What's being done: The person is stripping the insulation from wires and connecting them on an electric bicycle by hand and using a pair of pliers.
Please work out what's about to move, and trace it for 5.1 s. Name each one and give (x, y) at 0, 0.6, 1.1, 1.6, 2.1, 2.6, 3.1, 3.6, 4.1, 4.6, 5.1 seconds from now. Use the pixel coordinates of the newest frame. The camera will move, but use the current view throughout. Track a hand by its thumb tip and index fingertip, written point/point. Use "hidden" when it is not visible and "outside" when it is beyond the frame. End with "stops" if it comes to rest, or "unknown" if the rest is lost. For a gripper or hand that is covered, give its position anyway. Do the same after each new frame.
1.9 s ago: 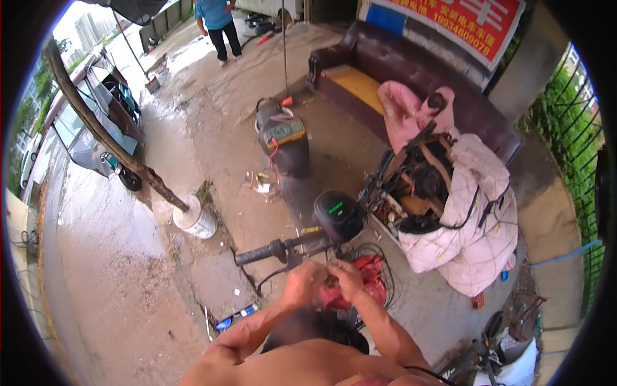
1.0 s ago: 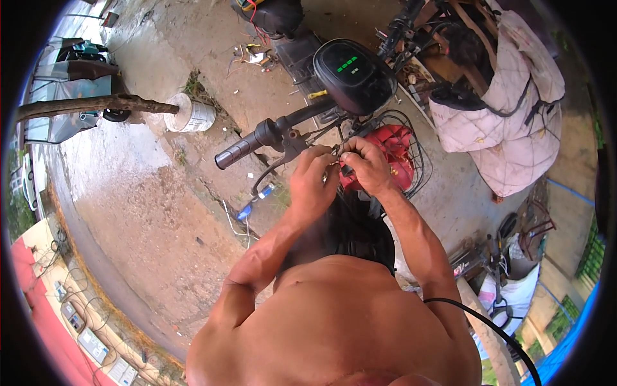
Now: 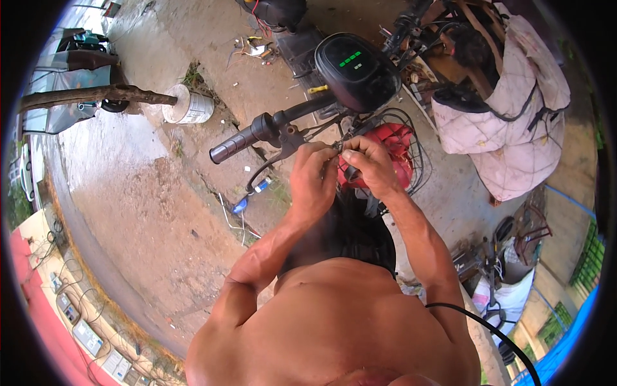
right hand: (346, 154)/(342, 153) (352, 147)/(346, 152) (351, 150)/(348, 153) (352, 152)/(349, 152) (349, 152)/(348, 153) (355, 150)/(354, 151) (352, 148)/(352, 151) (351, 151)/(347, 149) (351, 151)/(344, 150) (345, 154)/(345, 157) (350, 155)/(343, 157)

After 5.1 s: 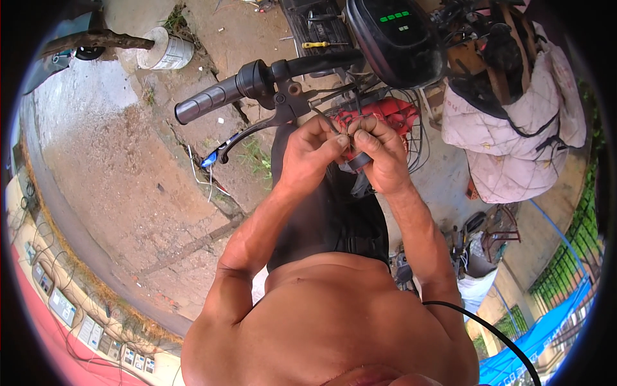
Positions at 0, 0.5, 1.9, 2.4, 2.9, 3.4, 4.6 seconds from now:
right hand: (361, 132)/(352, 133) (358, 135)/(350, 131) (351, 132)/(349, 138) (348, 127)/(348, 136) (355, 124)/(354, 128) (358, 132)/(353, 133) (363, 131)/(355, 140)

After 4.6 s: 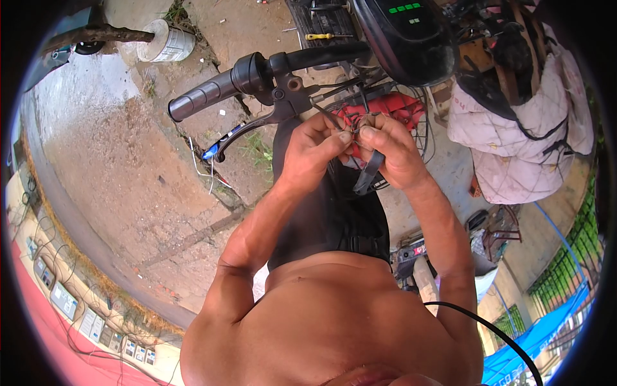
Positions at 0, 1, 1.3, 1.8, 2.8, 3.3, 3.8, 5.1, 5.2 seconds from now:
black electrical tape roll: (375, 161) (374, 167) (370, 159) (362, 159) (375, 151) (374, 150) (372, 152) (377, 158) (377, 158)
right hand: (368, 129)/(359, 138) (367, 146)/(365, 144) (360, 133)/(360, 131) (361, 133)/(359, 134) (367, 123)/(363, 126) (366, 123)/(364, 126) (366, 123)/(365, 128) (372, 138)/(371, 133) (373, 138)/(370, 133)

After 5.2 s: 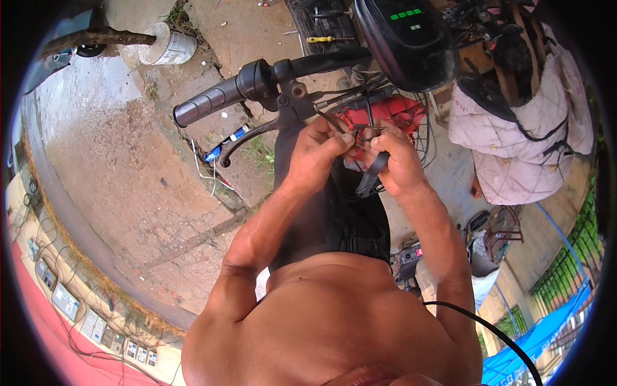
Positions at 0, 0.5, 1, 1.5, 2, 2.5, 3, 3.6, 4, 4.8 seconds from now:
black cables with thin colored wire ends: (359, 135) (362, 138) (358, 134) (356, 127) (365, 125) (354, 121) (355, 109) (354, 105) (350, 101) (357, 97)
black electrical tape roll: (379, 162) (385, 172) (378, 169) (363, 153) (354, 145) (346, 139) hidden hidden hidden hidden
left hand: (347, 136)/(347, 131) (352, 141)/(350, 135) (346, 137)/(346, 133) (345, 174)/(360, 143) (358, 111)/(374, 111) (349, 107)/(363, 105) (353, 91)/(365, 93) (351, 94)/(366, 96) (353, 83)/(367, 85) (355, 78)/(374, 78)
right hand: (375, 142)/(373, 137) (378, 148)/(374, 143) (371, 138)/(370, 139) (364, 124)/(366, 124) (362, 123)/(363, 123) (358, 119)/(357, 123) (355, 116)/(354, 117) (342, 112)/(343, 113) stops

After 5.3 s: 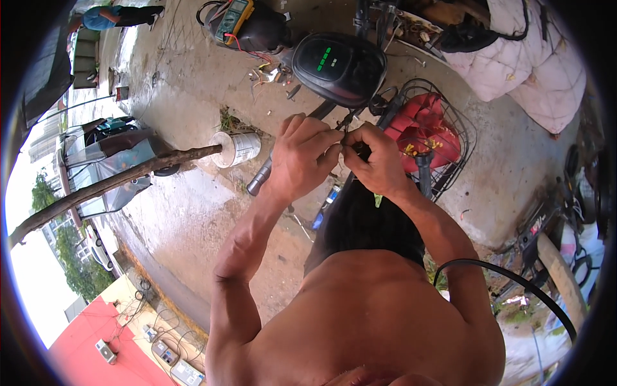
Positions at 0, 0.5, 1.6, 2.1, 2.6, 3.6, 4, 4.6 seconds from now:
left hand: (331, 146)/(337, 137) (333, 140)/(337, 137) (339, 148)/(336, 141) (332, 139)/(324, 137) (335, 140)/(339, 132) (339, 149)/(337, 145) (336, 151)/(338, 147) (331, 143)/(333, 140)

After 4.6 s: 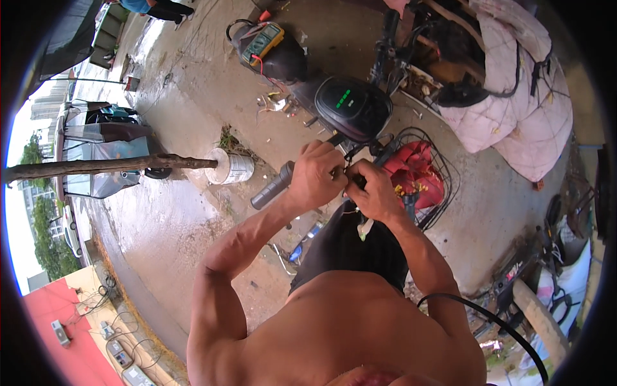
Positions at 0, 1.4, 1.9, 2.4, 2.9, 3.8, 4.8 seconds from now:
black cables with thin colored wire ends: (346, 174) (342, 171) (342, 167) (344, 186) (349, 186) (358, 188) (360, 187)
black electrical tape roll: hidden hidden hidden hidden (352, 204) (375, 211) (374, 207)
left hand: (335, 171)/(338, 168) (335, 169)/(339, 163) (334, 165)/(335, 163) (326, 146)/(326, 144) (340, 191)/(343, 182) (356, 198)/(356, 191) (356, 198)/(356, 193)
right hand: (349, 182)/(353, 176) (344, 180)/(349, 177) (345, 176)/(348, 174) (346, 192)/(351, 190) (355, 190)/(353, 188) (362, 186)/(366, 187) (363, 186)/(365, 187)

